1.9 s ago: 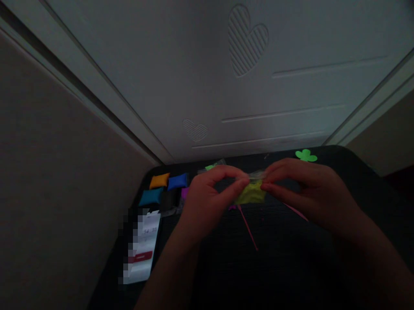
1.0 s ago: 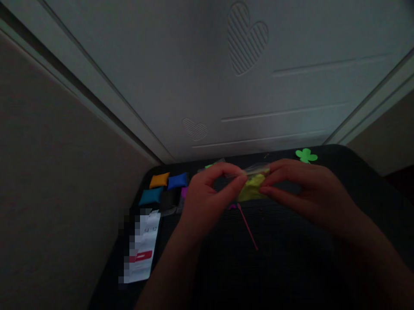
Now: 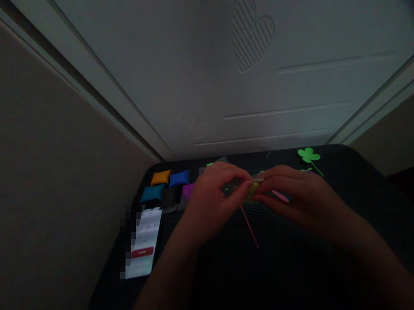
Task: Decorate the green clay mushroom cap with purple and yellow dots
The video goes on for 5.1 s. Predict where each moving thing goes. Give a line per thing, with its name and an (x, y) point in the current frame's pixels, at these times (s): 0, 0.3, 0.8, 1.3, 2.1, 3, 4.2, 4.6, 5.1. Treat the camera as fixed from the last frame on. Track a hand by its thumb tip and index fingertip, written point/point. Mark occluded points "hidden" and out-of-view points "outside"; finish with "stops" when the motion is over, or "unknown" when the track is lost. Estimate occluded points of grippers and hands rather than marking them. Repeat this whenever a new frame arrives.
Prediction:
bag of yellow clay: (252, 189) (248, 190) (225, 195) (204, 211) hidden (195, 209) stops
tiny yellow clay piece: hidden hidden hidden hidden (318, 175) (279, 182) hidden hidden hidden
left hand: (252, 185)/(252, 184) (253, 186)/(254, 187) (230, 182)/(231, 181) (216, 200)/(218, 202) (252, 185)/(258, 179) (276, 190)/(282, 181) (260, 184)/(265, 175) (258, 173)/(273, 172) (260, 173)/(276, 170)
right hand: (262, 201)/(255, 197) (260, 203)/(253, 199) (270, 191)/(260, 186) (280, 180)/(272, 171) (320, 174)/(307, 174) (285, 185)/(279, 186) (280, 186)/(286, 182) (278, 186)/(276, 175) (275, 183)/(278, 178)

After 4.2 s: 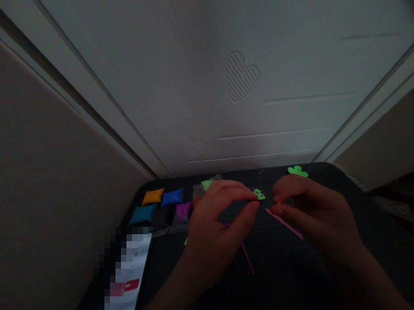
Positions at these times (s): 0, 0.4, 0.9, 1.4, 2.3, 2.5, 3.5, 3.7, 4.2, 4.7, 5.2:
tiny yellow clay piece: hidden hidden hidden hidden hidden hidden hidden hidden hidden (257, 188) (268, 199)
left hand: (252, 208)/(257, 200) (250, 197)/(264, 197) (252, 198)/(266, 195) (253, 197)/(266, 197) (250, 194)/(262, 193) (253, 197)/(266, 195) (233, 191)/(259, 187) (228, 184)/(260, 180) (218, 181)/(259, 177) (224, 183)/(258, 179) (218, 181)/(246, 176)
right hand: (271, 210)/(276, 207) (269, 210)/(266, 200) (267, 207)/(269, 202) (268, 206)/(262, 195) (264, 204)/(260, 195) (262, 209)/(266, 202) (263, 206)/(256, 188) (261, 204)/(252, 184) (260, 200)/(251, 178) (264, 195)/(259, 189) (267, 205)/(266, 198)

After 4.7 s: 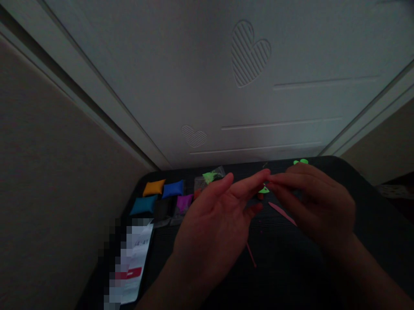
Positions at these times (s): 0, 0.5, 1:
tiny yellow clay piece: (266, 182) (279, 193) hidden
left hand: (228, 174)/(267, 171) (222, 173)/(254, 168) (243, 193)/(272, 185)
right hand: (273, 189)/(268, 182) (277, 200)/(277, 192) (281, 201)/(273, 187)

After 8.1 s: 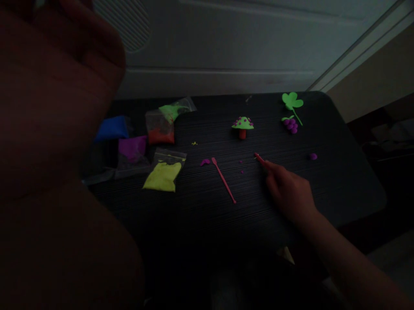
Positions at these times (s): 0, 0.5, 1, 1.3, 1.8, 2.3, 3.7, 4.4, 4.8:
pink plastic clay knife: (263, 163) (277, 159) (292, 156) (311, 154) (313, 152) (282, 154) stops
tiny yellow clay piece: (256, 157) hidden hidden hidden (287, 138) (280, 127) (297, 143) (277, 162) (278, 164)
right hand: (271, 178)/(266, 163) (283, 172)/(280, 158) (298, 169)/(293, 155) (316, 169)/(311, 150) (318, 165)/(311, 147) (281, 164)/(277, 150) (308, 153)/(296, 148) (286, 167)/(279, 162) (287, 168)/(280, 163)

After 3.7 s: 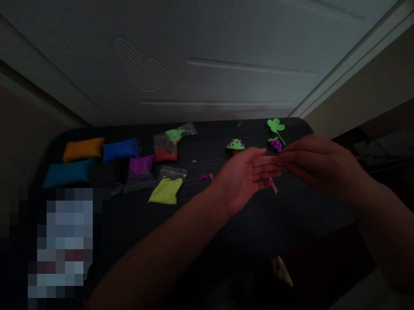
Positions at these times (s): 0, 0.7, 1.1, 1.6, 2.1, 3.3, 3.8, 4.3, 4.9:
tiny yellow clay piece: (276, 161) (265, 176) (266, 178) (278, 161) (281, 132) (280, 125) (275, 124) (250, 114) (216, 92)
tiny purple clay piece: hidden hidden hidden hidden (272, 138) (276, 126) (274, 125) hidden hidden
left hand: (266, 150)/(283, 160) (236, 174)/(237, 175) (237, 176)/(239, 179) (252, 166)/(252, 166) (266, 149)/(284, 119) (278, 132)/(283, 115) (275, 131)/(283, 117) (254, 112)/(254, 104) (214, 91)/(213, 82)
right hand: (285, 169)/(276, 165) (272, 180)/(266, 176) (273, 182)/(267, 177) (283, 164)/(276, 159) (298, 138)/(287, 122) unknown

